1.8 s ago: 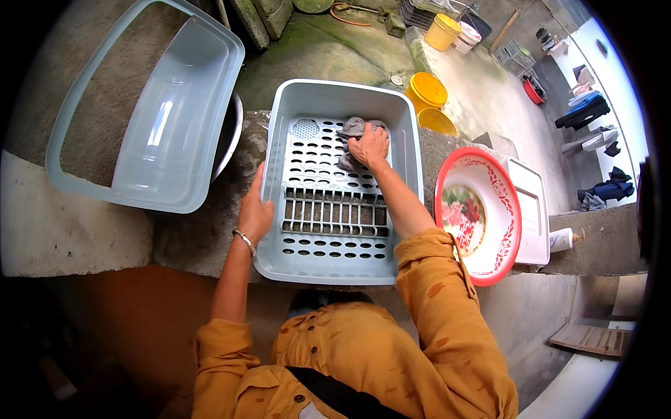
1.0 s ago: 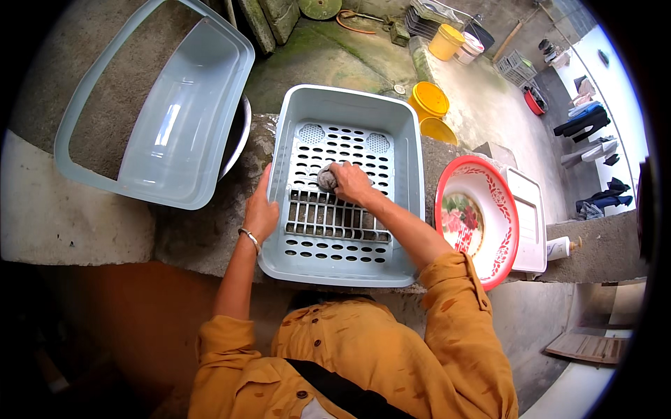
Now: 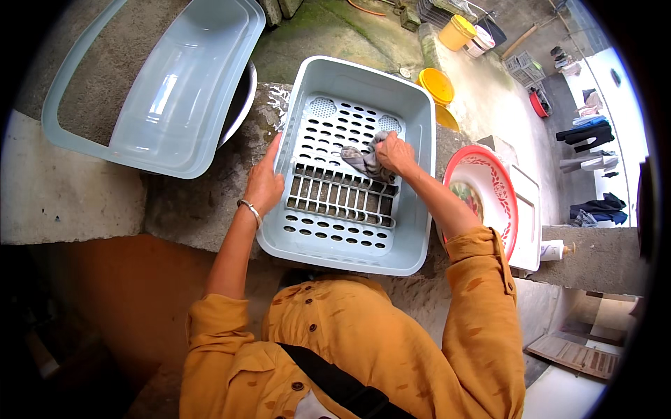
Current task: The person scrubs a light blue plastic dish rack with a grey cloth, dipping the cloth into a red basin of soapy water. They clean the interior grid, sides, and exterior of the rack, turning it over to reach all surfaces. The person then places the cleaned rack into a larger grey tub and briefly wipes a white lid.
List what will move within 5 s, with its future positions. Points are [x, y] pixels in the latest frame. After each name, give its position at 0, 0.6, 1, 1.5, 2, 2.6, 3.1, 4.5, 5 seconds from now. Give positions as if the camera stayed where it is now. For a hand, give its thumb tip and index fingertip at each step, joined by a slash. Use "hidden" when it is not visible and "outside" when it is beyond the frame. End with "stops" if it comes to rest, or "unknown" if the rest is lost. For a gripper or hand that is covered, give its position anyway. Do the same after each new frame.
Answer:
grey cloth: [364, 160] [325, 107] [303, 152] [308, 133] [317, 109] [328, 144] [307, 149] [315, 150] [297, 177]
right hand: [380, 145]/[391, 140] [327, 109]/[329, 102] [318, 160]/[300, 156] [320, 147]/[310, 136] [333, 116]/[322, 104] [346, 155]/[332, 146] [318, 163]/[307, 151] [338, 163]/[320, 161] [308, 194]/[292, 189]

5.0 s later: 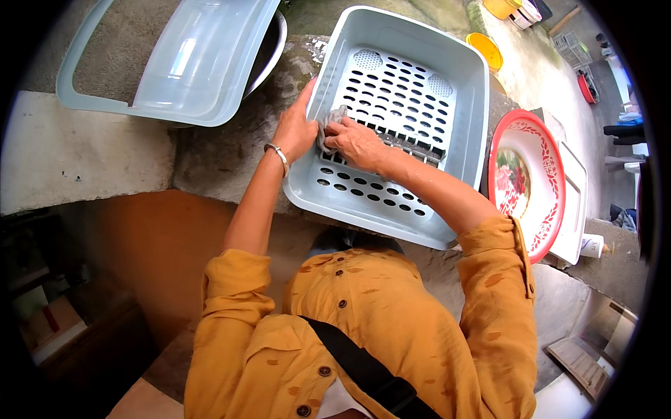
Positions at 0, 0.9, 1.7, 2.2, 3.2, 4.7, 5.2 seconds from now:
light blue dish rack: [388, 128] [389, 128] [393, 128] [393, 125] [394, 123] [384, 82] [418, 80]
grey cloth: [332, 128] [334, 187] [314, 182] [350, 190] [343, 157] [484, 151] [501, 151]
left hand: [309, 121]/[313, 78] [316, 117]/[311, 80] [312, 120]/[313, 79] [313, 120]/[314, 79] [316, 122]/[311, 83] [342, 131]/[317, 101] [299, 102]/[309, 59]
right hand: [344, 146]/[327, 140] [331, 181]/[335, 180] [326, 186]/[313, 179] [361, 202]/[357, 200] [350, 162]/[347, 162] [499, 161]/[500, 151] [519, 144]/[516, 134]

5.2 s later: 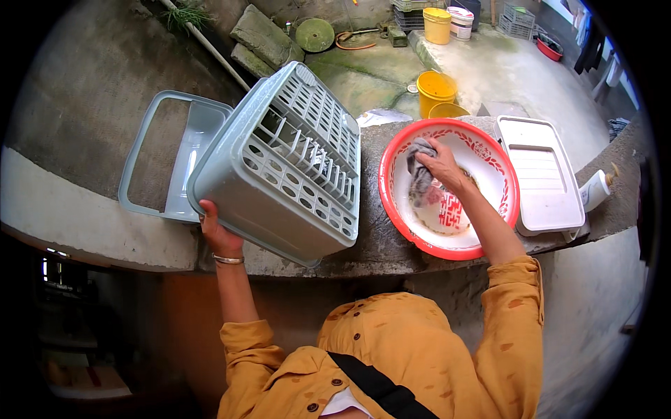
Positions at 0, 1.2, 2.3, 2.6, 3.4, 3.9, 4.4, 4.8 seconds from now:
light blue dish rack: [285, 162] [292, 162] [430, 51] [496, 56] [548, 143] stops
grey cloth: [421, 170] [436, 186] stops
white plastic lid-like tray: [540, 175] [540, 175] [576, 170] [607, 235] [599, 327] [598, 230] [432, 108] [300, 163]
white ribbed drip drawer: [537, 171] [537, 171] [567, 166] [602, 231] [593, 326] [593, 235] [421, 92] [281, 159]
left hand: [202, 201]/[213, 182] [271, 195]/[265, 198] [444, 101]/[441, 89] [516, 116]/[517, 106] [542, 194]/[543, 188] [538, 219]/[551, 189] [401, 175]/[395, 146] [256, 238]/[262, 206]
right hand: [418, 154]/[416, 147] [519, 177]/[536, 163] [568, 222]/[572, 219] [579, 311]/[585, 305] [544, 393]/[548, 385] [571, 337]/[577, 325] [486, 212]/[464, 182] [431, 182]/[431, 158]

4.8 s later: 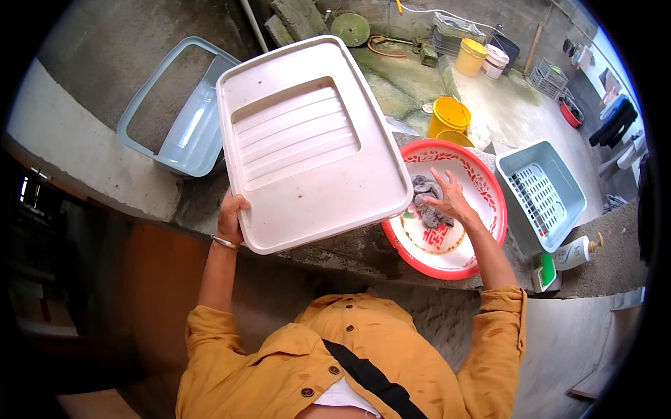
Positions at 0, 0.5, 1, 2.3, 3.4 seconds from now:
grey cloth: [430, 201] [427, 197] [429, 203] [340, 216] [360, 211]
white plastic lid-like tray: [309, 144] [296, 188] [314, 186] stops
white ribbed drip drawer: [296, 133] [291, 183] [313, 178] [317, 178] [266, 183]
left hand: [247, 204]/[261, 174] [247, 221]/[257, 202] [273, 195]/[275, 186] [275, 183]/[280, 186] [239, 194]/[241, 189]
right hand: [426, 199]/[432, 177] [426, 201]/[424, 182] [423, 209]/[429, 185] [347, 233]/[337, 216] [355, 217]/[374, 188]

